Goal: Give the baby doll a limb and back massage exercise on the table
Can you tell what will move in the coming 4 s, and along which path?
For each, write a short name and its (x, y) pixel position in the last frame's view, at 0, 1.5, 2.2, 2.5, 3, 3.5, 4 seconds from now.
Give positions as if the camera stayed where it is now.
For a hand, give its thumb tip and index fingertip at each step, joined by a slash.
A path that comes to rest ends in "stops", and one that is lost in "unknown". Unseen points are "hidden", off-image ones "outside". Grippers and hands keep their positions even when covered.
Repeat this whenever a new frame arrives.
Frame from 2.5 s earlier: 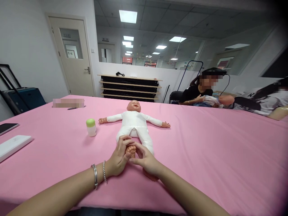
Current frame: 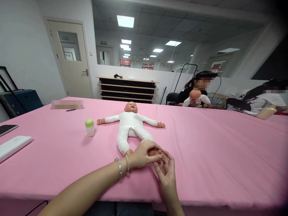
left hand: (163, 157)/(163, 152) (161, 157)/(159, 155) (160, 160)/(159, 157) (162, 161)/(159, 159) (154, 147)/(157, 144) (112, 125)/(114, 123) (117, 127)/(120, 127)
right hand: (157, 159)/(163, 151) (161, 158)/(160, 153) (170, 158)/(162, 155) (167, 157)/(160, 154) (165, 157)/(165, 155) (161, 157)/(162, 153) (154, 126)/(154, 126)

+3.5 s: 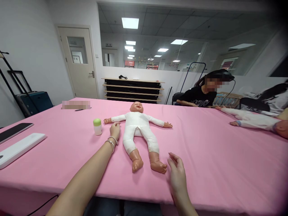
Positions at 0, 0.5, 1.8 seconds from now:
left hand: (118, 124)/(120, 123) (123, 126)/(126, 127) (124, 127)/(127, 127)
right hand: (170, 158)/(170, 154) (161, 127)/(161, 127) (150, 126)/(147, 126)

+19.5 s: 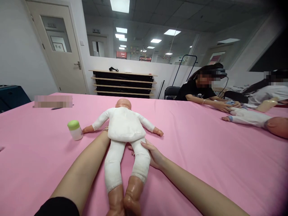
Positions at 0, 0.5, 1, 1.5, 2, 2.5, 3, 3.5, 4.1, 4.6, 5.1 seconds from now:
small bottle with green cap: (75, 130) (75, 130) (75, 130) (76, 126) (120, 132) (103, 126) (82, 130) stops
right hand: (140, 142)/(132, 136) (141, 127)/(143, 120) (135, 125)/(133, 120) (128, 134)/(125, 128) (134, 129)/(122, 128) (132, 130)/(120, 129) (132, 130)/(119, 128) (133, 128)/(117, 127) (130, 134)/(125, 124) (130, 130)/(132, 122) (129, 133)/(127, 125)

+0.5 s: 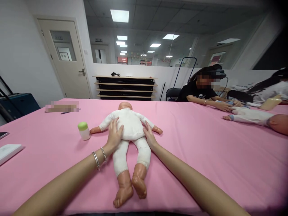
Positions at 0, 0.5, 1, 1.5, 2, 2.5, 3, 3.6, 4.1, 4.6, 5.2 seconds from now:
small bottle with green cap: (84, 131) (84, 131) (84, 127) (124, 132) (109, 127) (90, 131) stops
left hand: (120, 125)/(118, 119) (121, 126)/(122, 121) (90, 128)/(79, 120) (120, 135)/(128, 131) (111, 130)/(107, 118) (114, 131)/(109, 118) (135, 147)/(139, 134) (124, 135)/(126, 125) (123, 133)/(123, 125) stops
right hand: (143, 127)/(144, 121) (137, 126)/(136, 122) (130, 132)/(128, 128) (136, 128)/(126, 128) (134, 129)/(123, 129) (134, 130)/(123, 128) (136, 128)/(121, 126) (132, 132)/(128, 124) (133, 130)/(134, 124) (131, 133)/(130, 126) (134, 131)/(135, 125)

